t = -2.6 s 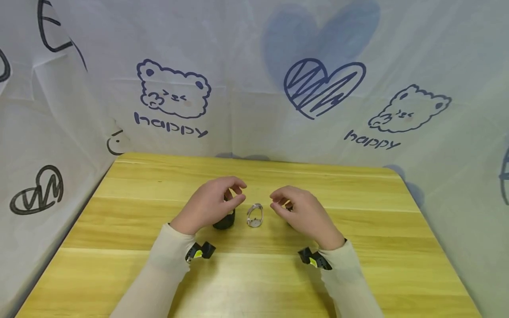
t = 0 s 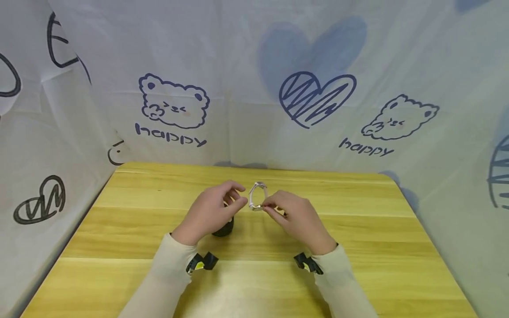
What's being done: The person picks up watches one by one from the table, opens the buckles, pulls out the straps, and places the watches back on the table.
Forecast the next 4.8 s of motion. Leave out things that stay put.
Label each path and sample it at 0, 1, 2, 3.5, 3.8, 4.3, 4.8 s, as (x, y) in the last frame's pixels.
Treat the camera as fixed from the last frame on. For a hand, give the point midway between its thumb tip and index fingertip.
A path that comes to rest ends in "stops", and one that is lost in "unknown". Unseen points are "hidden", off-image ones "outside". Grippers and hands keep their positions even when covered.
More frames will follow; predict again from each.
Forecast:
white-strapped watch: (258, 198) (245, 204) (248, 212) (250, 211) stops
left hand: (246, 195) (244, 200) (253, 208) stops

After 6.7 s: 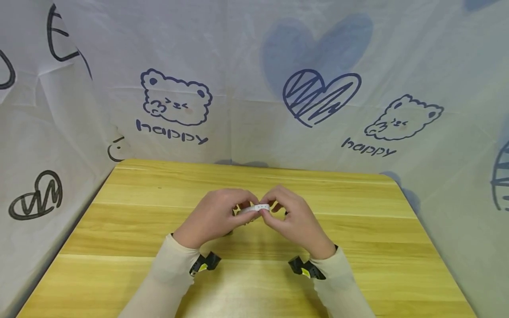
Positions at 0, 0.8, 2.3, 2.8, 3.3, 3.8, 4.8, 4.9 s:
left hand: (259, 208) (258, 208) (258, 211) (257, 207) (258, 207) (259, 206) (254, 215) (253, 217)

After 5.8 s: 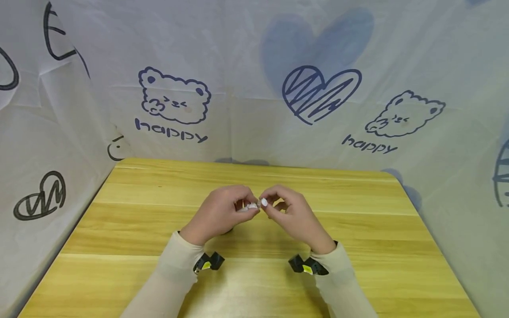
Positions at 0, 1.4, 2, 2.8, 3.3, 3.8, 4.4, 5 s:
white-strapped watch: (254, 207) (256, 206) (256, 212) (254, 210) (255, 210) (253, 209) (255, 211) (255, 217)

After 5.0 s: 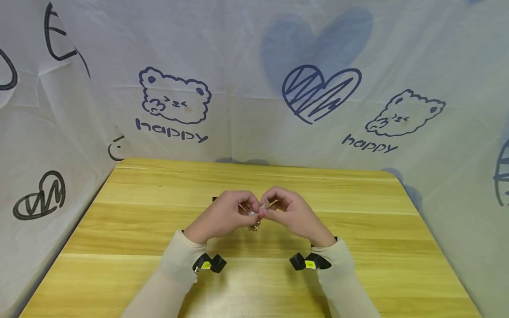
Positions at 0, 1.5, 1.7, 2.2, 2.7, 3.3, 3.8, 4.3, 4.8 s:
white-strapped watch: (255, 216) (257, 217) (255, 216) (257, 208) (256, 199) (253, 200) (257, 201) (255, 202) (260, 205)
left hand: (257, 214) (260, 207) (258, 206) (263, 205) (262, 197) (256, 191) (261, 194) (254, 191) (259, 194)

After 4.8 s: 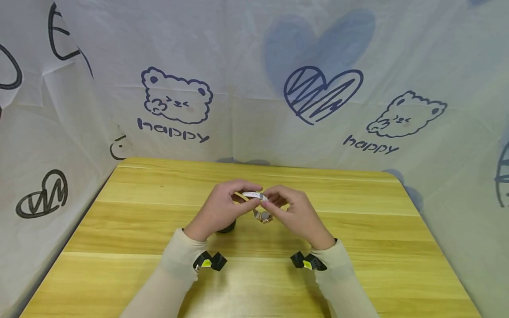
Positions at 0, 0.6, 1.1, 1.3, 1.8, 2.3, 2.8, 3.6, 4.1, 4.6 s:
white-strapped watch: (261, 206) (260, 207) (262, 204) (263, 204) (265, 202) (266, 215) (263, 230) (261, 225) (262, 215) (262, 215)
chunky black sports watch: (293, 211) (293, 211) (293, 211) (293, 211) (293, 211) (293, 211) hidden hidden (303, 224) (305, 221)
left hand: (260, 194) (260, 197) (258, 194) (255, 191) (252, 186) (253, 191) (251, 204) (252, 196) (280, 217) (288, 223)
right hand: (259, 199) (258, 200) (260, 199) (262, 197) (269, 190) (269, 190) (266, 204) (268, 201) (296, 214) (298, 218)

